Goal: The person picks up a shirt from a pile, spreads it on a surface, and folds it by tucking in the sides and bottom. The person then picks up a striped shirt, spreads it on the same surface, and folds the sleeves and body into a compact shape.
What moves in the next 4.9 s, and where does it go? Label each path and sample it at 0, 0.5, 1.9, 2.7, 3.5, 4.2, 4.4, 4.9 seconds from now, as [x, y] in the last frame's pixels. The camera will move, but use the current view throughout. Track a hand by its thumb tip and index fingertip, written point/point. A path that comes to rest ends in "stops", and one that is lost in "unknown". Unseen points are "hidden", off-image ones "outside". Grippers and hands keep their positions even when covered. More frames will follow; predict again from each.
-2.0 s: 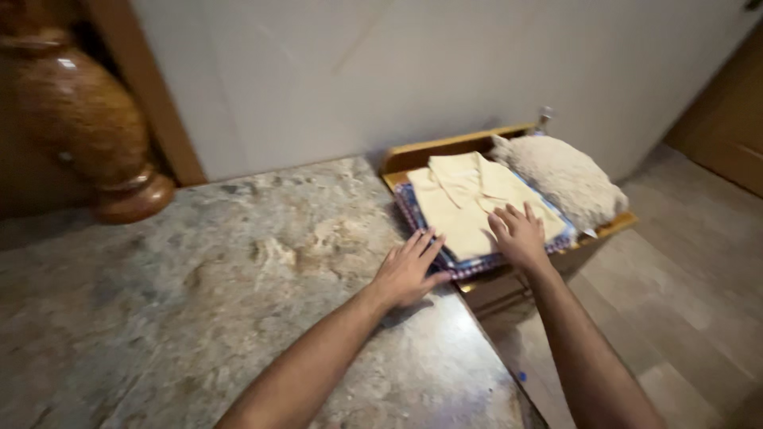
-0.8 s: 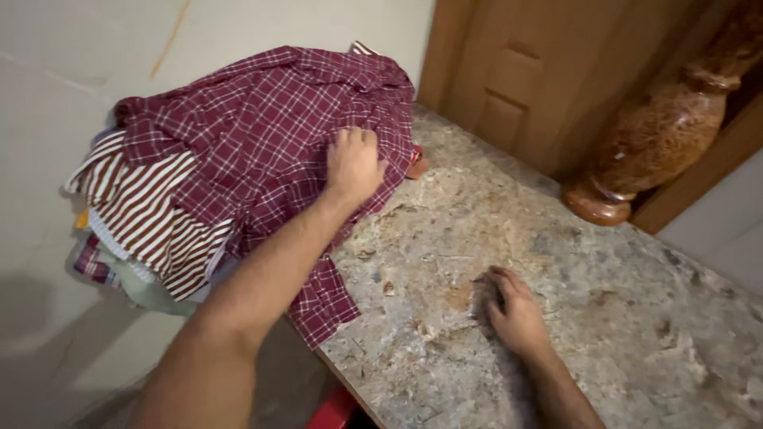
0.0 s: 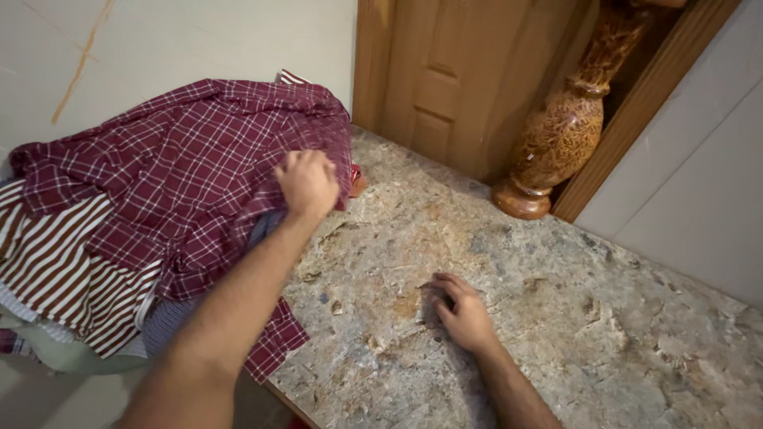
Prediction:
maroon plaid shirt: [197, 179] [347, 298] [535, 351] [496, 334] [475, 325] [504, 368] [503, 361] [503, 357]
left hand: [331, 167]/[326, 164] [464, 333]/[461, 334] [478, 304]/[485, 276] [449, 290]/[455, 275] [445, 283]/[433, 252] [426, 264]/[421, 236] [418, 267]/[409, 254] [386, 235]/[385, 227]
right hand: [436, 301]/[433, 284] [490, 279]/[493, 265] [592, 362]/[608, 361] [613, 354]/[630, 344] outside [574, 381]/[606, 355] [589, 395]/[626, 371] [592, 396]/[632, 375]

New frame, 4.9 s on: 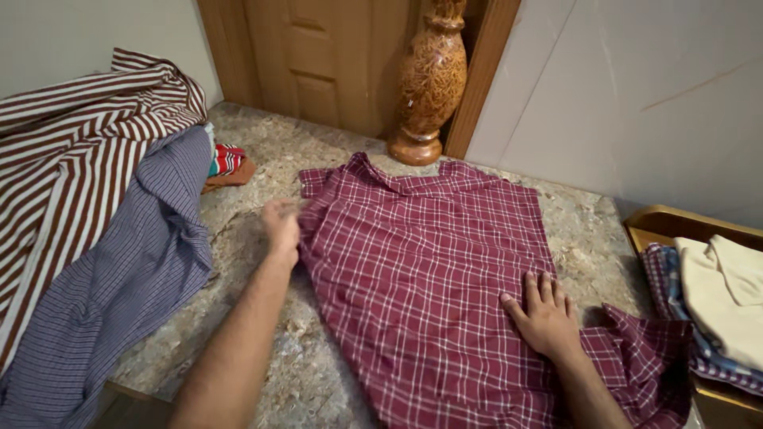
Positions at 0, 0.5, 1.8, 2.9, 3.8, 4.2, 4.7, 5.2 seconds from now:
maroon plaid shirt: [429, 292] [432, 292] [441, 299] [427, 314] [424, 300] [423, 292] [418, 287] [435, 279]
left hand: [293, 210]/[290, 203] [283, 233]/[259, 225] [358, 219]/[356, 191] [438, 241]/[431, 213] [392, 243]/[373, 210] [388, 211]/[375, 185] [346, 184]/[349, 176] [352, 138]/[351, 136]
right hand: [506, 300]/[533, 272] [502, 300]/[541, 279] [528, 285]/[554, 269] [473, 279]/[485, 252] [511, 265]/[533, 249] [499, 236]/[516, 216] [535, 242]/[543, 241] [567, 185]/[573, 183]

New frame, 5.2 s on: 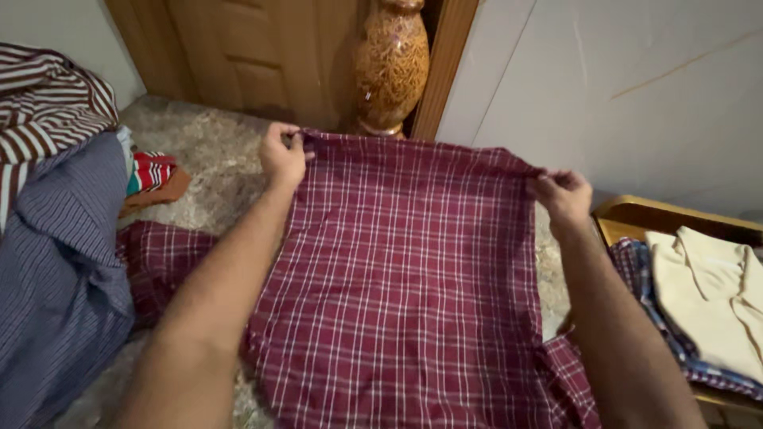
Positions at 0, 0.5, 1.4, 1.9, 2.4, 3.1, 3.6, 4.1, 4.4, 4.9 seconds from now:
maroon plaid shirt: [405, 292] [414, 350] [414, 342] [409, 346] [413, 347] [410, 352] [409, 339] [413, 326] [409, 329] [413, 351]
left hand: [298, 138]/[297, 135] [284, 245]/[284, 237] [410, 312]/[408, 284] [381, 291]/[394, 282] [378, 293]/[367, 290] [400, 262]/[397, 250] [412, 281]/[394, 238] [414, 282]/[392, 236] [406, 276]/[391, 236] [399, 273]/[398, 238]
right hand: [540, 178]/[545, 175] [565, 268]/[565, 265] [458, 303]/[465, 298] [461, 300]/[471, 302] [462, 302]/[471, 297] [462, 300]/[485, 271] [462, 295]/[487, 267] [458, 245]/[487, 229] [456, 246]/[465, 236] [478, 315]/[471, 306]

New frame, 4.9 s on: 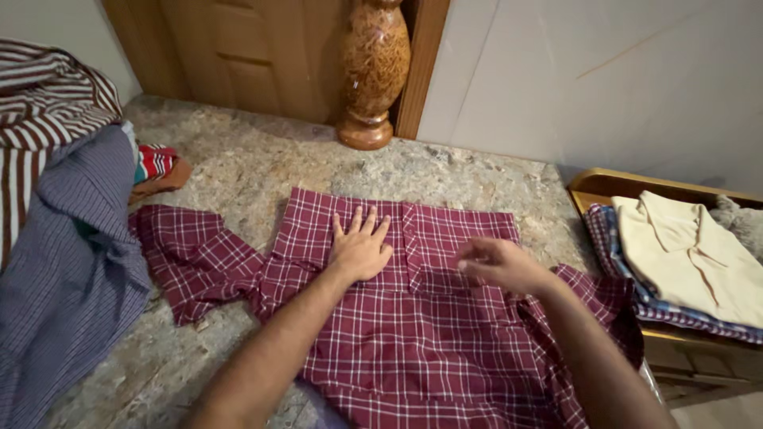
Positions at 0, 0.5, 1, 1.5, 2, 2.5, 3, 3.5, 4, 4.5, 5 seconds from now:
maroon plaid shirt: [405, 312] [395, 297] [400, 301] [391, 294] [389, 293] [388, 296] [393, 294] [402, 283] [399, 254] [399, 255] [431, 241]
left hand: [389, 246]/[386, 215] [371, 223]/[351, 196] [358, 224]/[338, 198] [308, 186]/[297, 182] [316, 194]/[308, 189] [291, 186]/[278, 176] [297, 184]/[290, 173] [379, 219]/[356, 187] [372, 183]/[354, 156] [352, 178]/[347, 163] [309, 234]/[301, 237]
right hand: [459, 271]/[454, 267] [428, 226]/[441, 204] [443, 239]/[464, 208] [487, 217]/[501, 202] [484, 216]/[493, 208] [484, 216]/[493, 208] [498, 207]/[505, 201] [430, 228]/[452, 201] [436, 193]/[455, 171] [453, 188]/[468, 170] [441, 229]/[457, 200]

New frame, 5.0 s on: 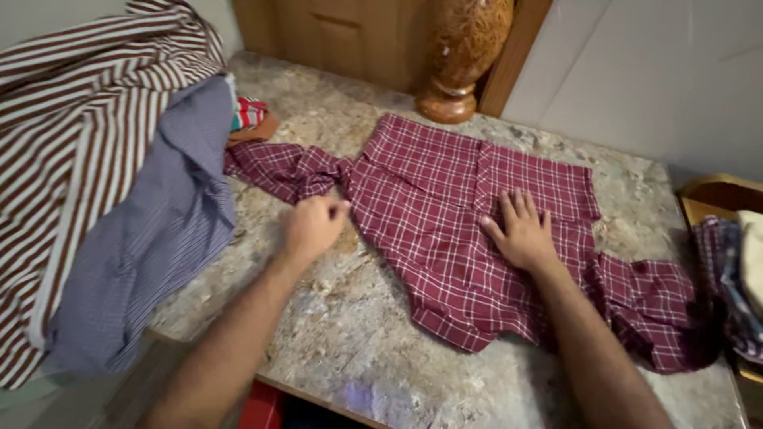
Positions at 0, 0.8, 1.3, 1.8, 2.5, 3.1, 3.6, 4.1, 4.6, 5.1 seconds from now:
maroon plaid shirt: [471, 232] [450, 243] [448, 240] [447, 237] [428, 236] [435, 235] [416, 242] [411, 235] [420, 240] [429, 242]
left hand: [345, 209]/[337, 210] [347, 212]/[353, 209] [345, 189]/[369, 190] [306, 203]/[322, 198] [290, 283]/[277, 245] [398, 266]/[374, 213] [391, 264]/[364, 213] [497, 329]/[497, 269] [562, 178]/[550, 179] [397, 120]/[399, 120]
right hand: [484, 221]/[505, 191] [454, 232]/[475, 201] [455, 231]/[475, 201] [456, 231]/[476, 200] [454, 229]/[474, 196] [488, 282]/[511, 244] [544, 279]/[553, 247] [587, 282]/[591, 272] [624, 172]/[618, 162] [547, 202]/[542, 184]

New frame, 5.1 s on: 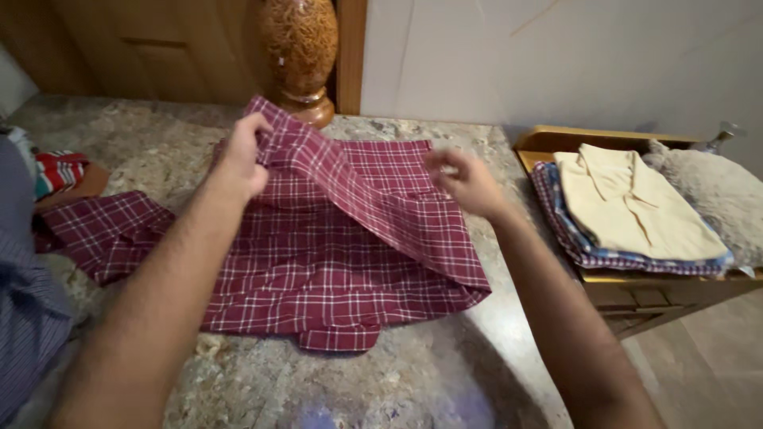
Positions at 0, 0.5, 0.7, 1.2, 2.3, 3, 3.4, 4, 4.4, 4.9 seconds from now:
maroon plaid shirt: [340, 238] [332, 244] [326, 246] [333, 243] [327, 241] [339, 244] [348, 236] [350, 238] [361, 234] [346, 241]
left hand: [274, 127]/[277, 126] [234, 172]/[227, 152] [224, 159]/[215, 140] [225, 156]/[210, 142] [311, 193]/[305, 167] [330, 197]/[322, 171] [341, 191]/[333, 165] [154, 195]/[124, 176] [128, 234]/[79, 241] [119, 190]/[99, 188]
right hand: [433, 174]/[425, 159] [440, 217]/[440, 199] [444, 218]/[444, 205] [434, 214]/[439, 205] [310, 206]/[319, 179] [401, 246]/[429, 206] [411, 253]/[436, 212] [423, 253]/[443, 210] [396, 264]/[406, 218] [397, 259]/[408, 224]

